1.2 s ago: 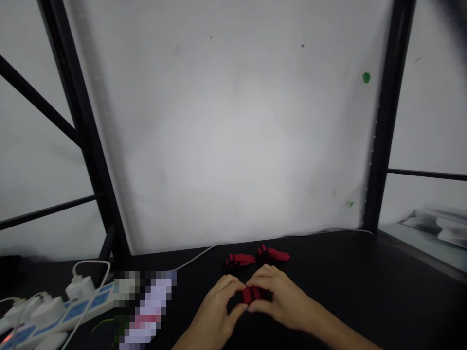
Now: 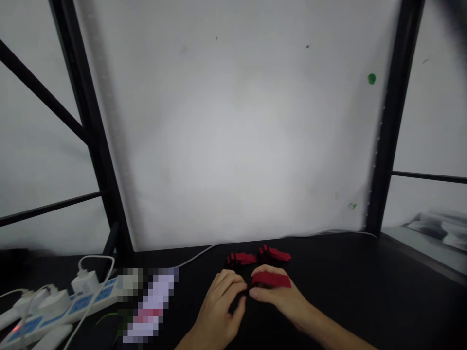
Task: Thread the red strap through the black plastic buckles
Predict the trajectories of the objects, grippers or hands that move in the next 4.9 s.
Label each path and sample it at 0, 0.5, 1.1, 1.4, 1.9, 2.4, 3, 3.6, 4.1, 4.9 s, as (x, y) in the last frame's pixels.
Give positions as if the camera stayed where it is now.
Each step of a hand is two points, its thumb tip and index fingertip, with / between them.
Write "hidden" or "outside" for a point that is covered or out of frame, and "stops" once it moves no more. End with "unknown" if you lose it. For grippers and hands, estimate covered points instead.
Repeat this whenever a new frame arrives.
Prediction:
red strap with black buckles: (263, 280) (249, 273) (255, 291) (254, 289) (245, 290) (249, 286) (255, 283) hidden hidden hidden
red strap with black buckles: hidden hidden hidden hidden hidden hidden (270, 246) (261, 286) (254, 289) (239, 274)
left hand: (242, 294)/(251, 292) (234, 284)/(240, 286) (245, 289)/(250, 284) (245, 298)/(247, 302) (251, 326)/(254, 323) (230, 295)/(234, 302) (236, 287)/(243, 284) (249, 308)/(255, 285) (247, 301)/(251, 285) (238, 273)/(244, 276)
right hand: (250, 293)/(254, 281) (267, 264)/(266, 260) (262, 291)/(256, 280) (267, 261)/(266, 266) (250, 288)/(247, 292) (276, 290)/(267, 288) (267, 254)/(265, 243) (252, 313)/(251, 278) (254, 291)/(252, 286) (248, 289)/(246, 271)

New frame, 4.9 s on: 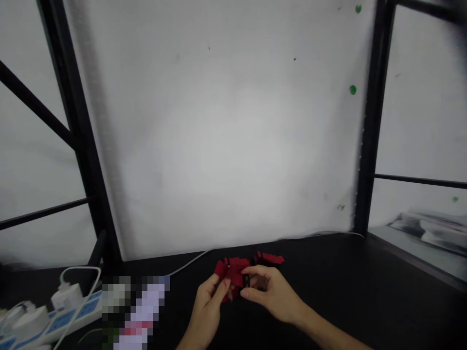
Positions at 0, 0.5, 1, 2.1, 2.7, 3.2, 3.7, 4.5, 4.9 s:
red strap with black buckles: (232, 279) (258, 281) (245, 290) (237, 291) (241, 291) hidden hidden hidden hidden
red strap with black buckles: hidden hidden hidden hidden (242, 266) (246, 283) (241, 285) (254, 277) (235, 281)
left hand: (231, 278)/(238, 281) (234, 299)/(242, 295) (228, 291)/(233, 292) (229, 333)/(237, 324) (230, 272)/(236, 257) (235, 292)/(240, 277) (236, 290)/(238, 287) (232, 302)/(241, 299) (216, 287)/(220, 287)
right hand: (241, 294)/(239, 276) (246, 294)/(246, 285) (296, 344)/(280, 312) (242, 288)/(238, 284) (249, 265)/(247, 254) (245, 280)/(248, 290) (241, 300)/(238, 283) (242, 304)/(241, 295) (269, 292)/(266, 275)

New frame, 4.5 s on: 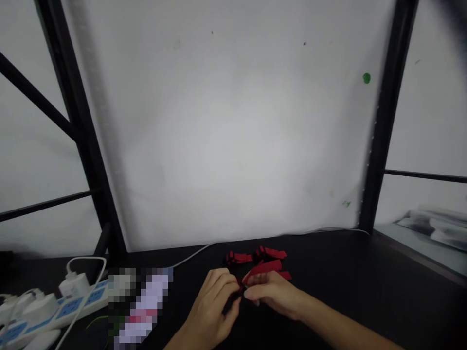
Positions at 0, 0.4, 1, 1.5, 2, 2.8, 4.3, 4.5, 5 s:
red strap with black buckles: (257, 272) (238, 276) (249, 289) (237, 283) (246, 281) hidden hidden hidden hidden
red strap with black buckles: hidden hidden hidden hidden (236, 257) (226, 272) (246, 276) (240, 275) (255, 269)
left hand: (235, 296)/(244, 293) (219, 280)/(223, 281) (244, 300)/(254, 297) (234, 323)/(253, 315) (227, 286)/(234, 275) (216, 278)/(225, 264) (241, 283)/(243, 273) (239, 277)/(240, 268) (238, 288)/(242, 274)
right hand: (245, 298)/(243, 289) (272, 287)/(269, 270) (250, 272)/(248, 277) (244, 280)/(244, 281) (235, 267)/(234, 256) (231, 274)/(229, 269) (243, 290)/(239, 273) (240, 287)/(238, 272) (243, 286)/(243, 271)

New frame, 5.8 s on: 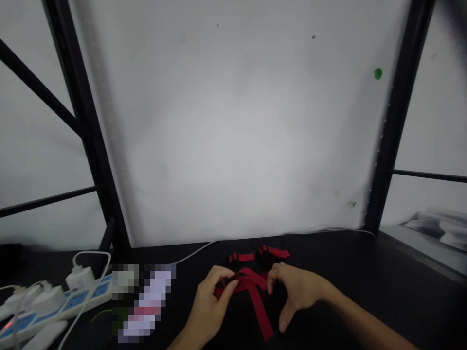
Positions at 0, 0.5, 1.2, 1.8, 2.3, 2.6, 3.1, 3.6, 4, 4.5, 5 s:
red strap with black buckles: (250, 287) (255, 274) (255, 278) (255, 278) (255, 278) hidden hidden hidden hidden hidden hidden
red strap with black buckles: hidden hidden (267, 250) (270, 248) (264, 255) (249, 277) (249, 280) (251, 275) (238, 268) (264, 275) (249, 270)
left hand: (235, 279)/(235, 281) (243, 298)/(249, 299) (237, 310)/(248, 314) (238, 292)/(246, 298) (239, 285)/(242, 270) (240, 287)/(243, 269) (241, 287)/(248, 275) (245, 281)/(246, 269) (238, 272)/(241, 268) (238, 288)/(247, 286) (230, 281)/(235, 284)

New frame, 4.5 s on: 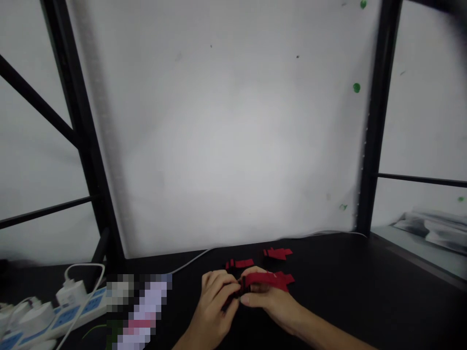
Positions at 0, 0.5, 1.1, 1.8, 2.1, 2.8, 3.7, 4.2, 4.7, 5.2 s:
red strap with black buckles: (259, 280) (245, 275) (246, 272) (251, 290) (257, 275) (247, 284) hidden hidden hidden hidden
red strap with black buckles: (240, 263) (240, 263) (240, 263) (240, 263) (240, 263) (235, 264) (244, 286) (246, 285) (233, 275) (254, 278)
left hand: (234, 294)/(242, 291) (226, 287)/(231, 290) (225, 286)/(230, 287) (236, 289)/(240, 290) (243, 304)/(254, 299) (240, 333)/(252, 327) (234, 297)/(239, 283) (234, 294)/(241, 292) (230, 280)/(234, 267) (229, 291)/(236, 288)
right hand: (243, 302)/(243, 282) (257, 280)/(261, 278) (263, 264)/(259, 263) (252, 295)/(247, 287) (261, 254)/(260, 259) (234, 270)/(234, 258) (249, 282)/(250, 279) (247, 295)/(241, 277) (240, 290)/(239, 274) (242, 288)/(243, 278)

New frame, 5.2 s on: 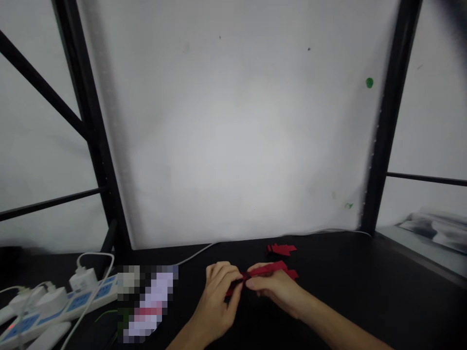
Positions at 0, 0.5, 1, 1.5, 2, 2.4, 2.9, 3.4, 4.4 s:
red strap with black buckles: (261, 271) (250, 274) (256, 285) (250, 272) (260, 275) (260, 275) hidden hidden hidden
red strap with black buckles: hidden hidden hidden hidden (275, 244) (272, 250) (257, 281) (253, 284) (253, 277)
left hand: (236, 283)/(243, 281) (233, 272)/(236, 271) (247, 289)/(251, 281) (242, 302)/(253, 308) (245, 306)/(251, 316) (243, 294)/(251, 282) (244, 290)/(248, 271) (244, 292)/(250, 283) (249, 282)/(247, 281)
right hand: (250, 281)/(250, 272) (289, 328)/(280, 296) (251, 273)/(250, 275) (247, 261)/(247, 264) (273, 252)/(268, 243) (268, 257)/(267, 256) (260, 279)/(259, 274) (255, 290)/(252, 278) (255, 291)/(253, 285)

